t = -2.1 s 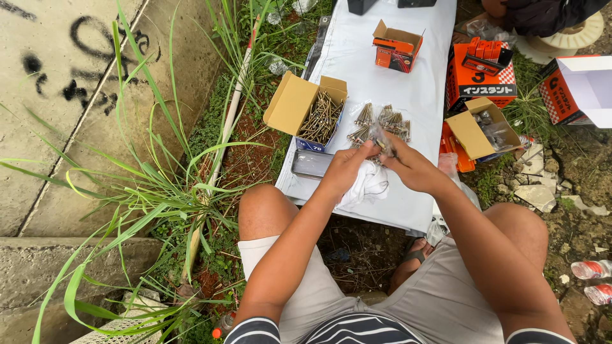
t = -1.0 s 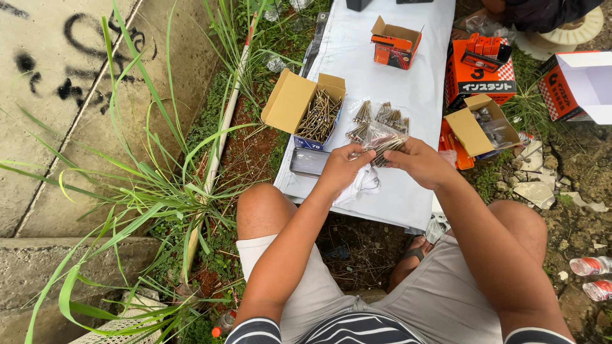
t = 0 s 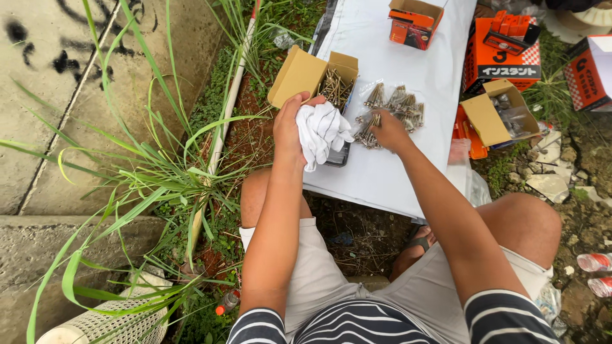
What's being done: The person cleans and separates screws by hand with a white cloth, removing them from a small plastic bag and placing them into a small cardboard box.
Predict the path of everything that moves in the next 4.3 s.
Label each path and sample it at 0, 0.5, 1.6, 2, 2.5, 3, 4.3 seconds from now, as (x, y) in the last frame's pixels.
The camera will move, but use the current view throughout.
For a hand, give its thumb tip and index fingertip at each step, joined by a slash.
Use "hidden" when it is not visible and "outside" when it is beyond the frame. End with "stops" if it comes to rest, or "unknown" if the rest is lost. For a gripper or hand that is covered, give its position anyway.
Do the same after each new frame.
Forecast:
white cloth: (321, 132) (291, 120) (334, 114) (362, 129) (351, 126) (350, 126) (302, 104)
small plastic bag full of screws: (371, 128) (381, 120) stops
left hand: (300, 103)/(308, 100) (263, 99)/(274, 94) (296, 109)/(330, 96) (344, 113)/(357, 118) (325, 107)/(352, 107) (331, 111)/(348, 111) (274, 86)/(287, 78)
right hand: (370, 130)/(374, 116) (370, 110)/(374, 101) (347, 115)/(351, 110) (367, 156)/(368, 154) (378, 142)/(381, 137) (377, 152)/(379, 147) (372, 148)/(363, 149)

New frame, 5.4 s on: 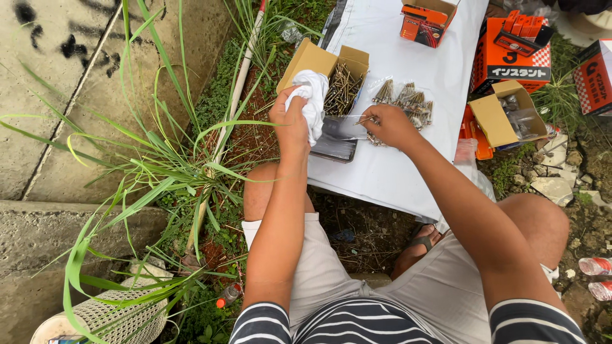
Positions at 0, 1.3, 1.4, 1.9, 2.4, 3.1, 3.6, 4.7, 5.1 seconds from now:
white cloth: (309, 100) (373, 164) (374, 164) (377, 160) (379, 161) (383, 157) (367, 140) (322, 119) (323, 118)
clear plastic zip bag: (342, 127) (397, 144) (399, 144) (404, 140) (407, 141) (401, 139) (399, 101) (306, 76) (307, 74)
long brass screw: (366, 119) (408, 131) (410, 133) (427, 121) (420, 129) hidden hidden hidden hidden
left hand: (305, 104)/(305, 93) (390, 149)/(388, 139) (392, 152)/(388, 138) (390, 141)/(390, 146) (394, 142)/(397, 143) (394, 139)/(395, 137) (364, 118)/(354, 95) (296, 87)/(308, 83) (294, 93)/(311, 84)
right hand: (366, 127)/(363, 125) (399, 137)/(402, 133) (399, 138)/(403, 135) (444, 123)/(428, 115) (437, 130)/(432, 127) (407, 152)/(411, 146) (433, 111)/(429, 106) (344, 104)/(346, 98) (338, 99)/(347, 96)

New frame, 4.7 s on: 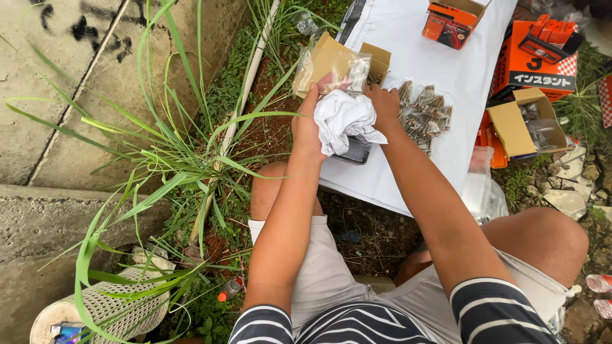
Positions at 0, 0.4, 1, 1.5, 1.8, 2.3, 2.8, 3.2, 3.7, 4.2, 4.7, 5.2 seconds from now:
white cloth: (345, 119) (345, 118) (339, 112) (383, 132) (399, 163) (388, 129) (386, 130) (381, 126) (393, 132) (391, 137) (407, 151) (429, 172)
clear plastic zip bag: (332, 73) (331, 71) (321, 75) (365, 95) (389, 122) (376, 104) (374, 102) (367, 95) (381, 92) (386, 88) (401, 97) (432, 118)
long brass screw: hidden hidden hidden (409, 138) (400, 138) (387, 138) (382, 139) (386, 139) (398, 138) (482, 117) (470, 119) (441, 133)
left hand: (320, 84)/(333, 80) (317, 90)/(335, 82) (307, 92)/(324, 81) (365, 104)/(386, 109) (386, 128)/(397, 134) (359, 117)/(375, 112) (359, 123)/(373, 116) (351, 110)/(368, 101) (361, 110)/(379, 102) (369, 110)/(382, 93) (386, 119)/(406, 105) (419, 133)/(430, 144)
right hand: (363, 103)/(366, 97) (359, 97)/(368, 95) (368, 78)/(366, 65) (411, 123)/(414, 104) (399, 147)/(408, 142) (397, 166)/(400, 162) (391, 165)/(394, 156) (402, 161)/(401, 155) (415, 159)/(416, 154) (502, 134)/(501, 128) (496, 135)/(493, 131) (453, 140)/(456, 135)

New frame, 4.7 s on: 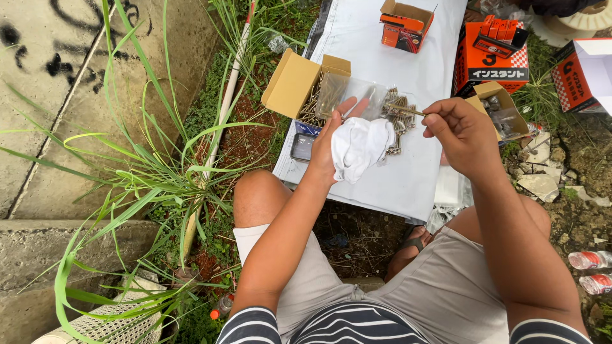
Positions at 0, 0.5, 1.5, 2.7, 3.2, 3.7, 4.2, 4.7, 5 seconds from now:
white cloth: (361, 146) (378, 162) (337, 138) (310, 146) (314, 143) (313, 139) (340, 145) (331, 143) (340, 151)
clear plastic zip bag: (348, 98) (374, 114) (321, 96) (315, 97) (315, 95) (312, 94) (329, 97) (316, 94) (335, 101)
long brass screw: (408, 111) (386, 126) hidden hidden hidden hidden hidden hidden hidden
long brass screw: hidden hidden hidden hidden hidden (340, 100) (343, 119) (347, 146) (378, 120)
left hand: (336, 119)/(354, 105) (364, 128)/(375, 137) (318, 106)/(330, 116) (295, 110)/(309, 105) (300, 102)/(312, 109) (293, 103)/(307, 92) (322, 108)/(337, 104) (309, 103)/(320, 106) (324, 110)/(334, 122)
right hand: (431, 123)/(429, 119) (397, 131)/(400, 127) (351, 157)/(355, 149) (317, 109)/(322, 112) (334, 112)/(334, 110) (348, 104)/(348, 101) (365, 130)/(366, 124) (364, 165)/(363, 159) (399, 134)/(396, 128)

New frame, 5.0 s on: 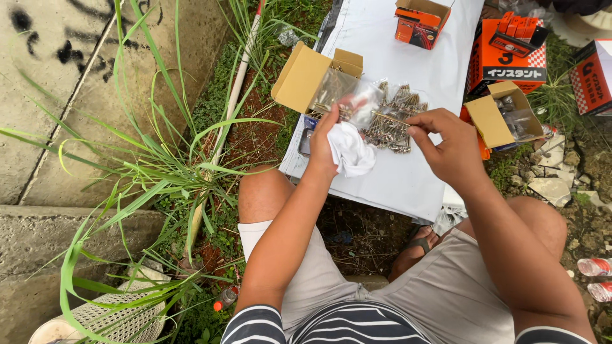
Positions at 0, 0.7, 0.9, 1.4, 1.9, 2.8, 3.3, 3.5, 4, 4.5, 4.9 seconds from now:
white cloth: (351, 149) (378, 172) (374, 169) (310, 132) (305, 129) (334, 139) (358, 153) (352, 151) (365, 155) (373, 163) (382, 171)
clear plastic zip bag: (348, 97) (388, 120) (380, 119) (299, 84) (292, 82) (326, 91) (348, 111) (334, 102) (349, 102) (366, 112) (378, 120)
long brass screw: hidden hidden hidden hidden hidden (379, 94) (350, 148) (353, 152) (365, 144) (392, 128) hidden
left hand: (336, 107)/(346, 119) (376, 138)/(386, 133) (369, 131)/(380, 130) (288, 96)/(300, 79) (275, 86)/(309, 79) (314, 105)/(340, 111) (343, 114)/(356, 111) (336, 104)/(333, 111) (340, 116)/(350, 109) (351, 124)/(360, 140) (368, 132)/(372, 146)
right hand: (413, 133)/(411, 128) (398, 132)/(394, 125) (389, 146)/(382, 132) (389, 133)/(386, 115) (330, 111)/(334, 108) (377, 102)/(378, 94) (369, 163)/(363, 160) (373, 166)/(368, 160) (384, 163)/(381, 156) (407, 142)/(407, 136) (397, 141)/(398, 137)

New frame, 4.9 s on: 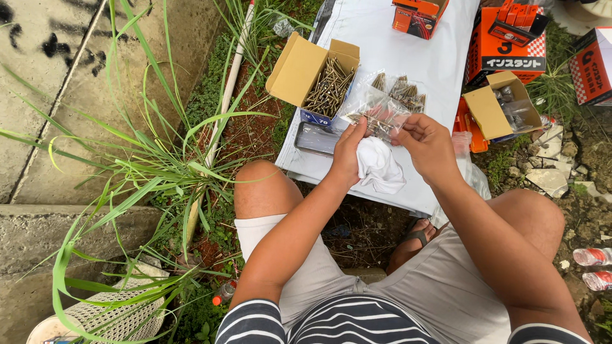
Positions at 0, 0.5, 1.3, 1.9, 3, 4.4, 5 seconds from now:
white cloth: (379, 164) (383, 168) (371, 167) (339, 144) (302, 140) (334, 131) (340, 139)
clear plastic zip bag: (374, 113) (381, 117) (376, 114) (347, 92) (303, 83) (323, 91) (340, 99)
left hand: (364, 125)/(368, 139) (371, 129)/(372, 143) (368, 121)/(370, 139) (330, 103)/(348, 107) (294, 89)/(300, 119) (313, 100)/(344, 110) (328, 108)/(363, 121)
right hand: (393, 133)/(394, 130) (399, 127)/(401, 123) (390, 133)/(389, 128) (390, 128)/(390, 124) (318, 98)/(324, 96) (365, 135)/(355, 129) (364, 160)/(364, 152)

